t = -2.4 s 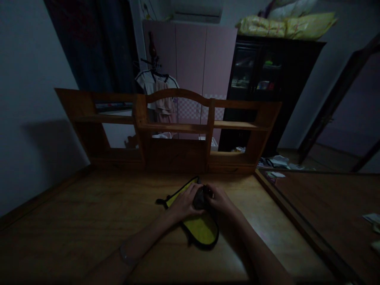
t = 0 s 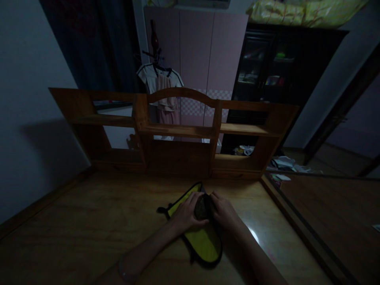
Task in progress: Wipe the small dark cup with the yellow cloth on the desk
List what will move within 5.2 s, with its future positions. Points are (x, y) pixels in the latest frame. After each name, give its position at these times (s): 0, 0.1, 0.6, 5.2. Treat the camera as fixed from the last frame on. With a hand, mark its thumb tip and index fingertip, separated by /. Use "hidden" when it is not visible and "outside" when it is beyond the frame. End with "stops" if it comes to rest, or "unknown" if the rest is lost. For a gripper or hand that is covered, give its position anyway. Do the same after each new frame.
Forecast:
right hand: (211, 204)/(207, 202) (211, 204)/(207, 202) (209, 203)/(206, 201) (229, 196)/(224, 196)

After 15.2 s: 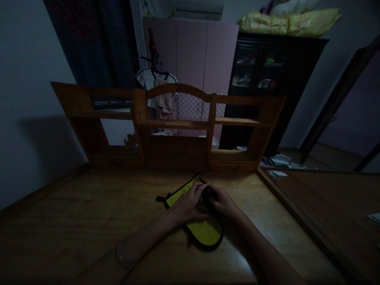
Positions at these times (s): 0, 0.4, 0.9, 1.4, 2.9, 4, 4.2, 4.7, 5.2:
left hand: (210, 218)/(210, 186) (208, 218)/(210, 185) (208, 218)/(208, 182) (209, 218)/(207, 182) (209, 216)/(207, 181) (207, 217)/(210, 186) (208, 217)/(209, 188) (209, 216)/(210, 184) (207, 214)/(206, 179)

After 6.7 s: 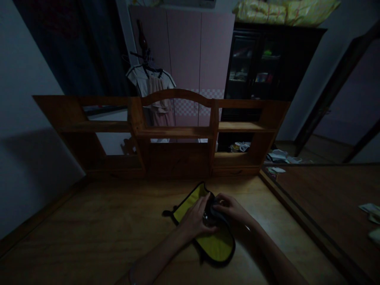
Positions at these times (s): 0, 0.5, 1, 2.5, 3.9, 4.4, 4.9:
small dark cup: (210, 214) (209, 214) (209, 217) (212, 208) (208, 202) (215, 205) (218, 208)
left hand: (217, 231)/(211, 194) (217, 230)/(209, 193) (218, 233)/(211, 193) (218, 220)/(220, 199) (206, 207)/(216, 199) (211, 212)/(223, 204) (215, 219)/(228, 208)
right hand: (215, 207)/(215, 204) (217, 203)/(215, 202) (218, 208)/(216, 204) (215, 206)/(209, 201) (215, 206)/(209, 196) (215, 209)/(211, 194) (219, 207)/(215, 194)

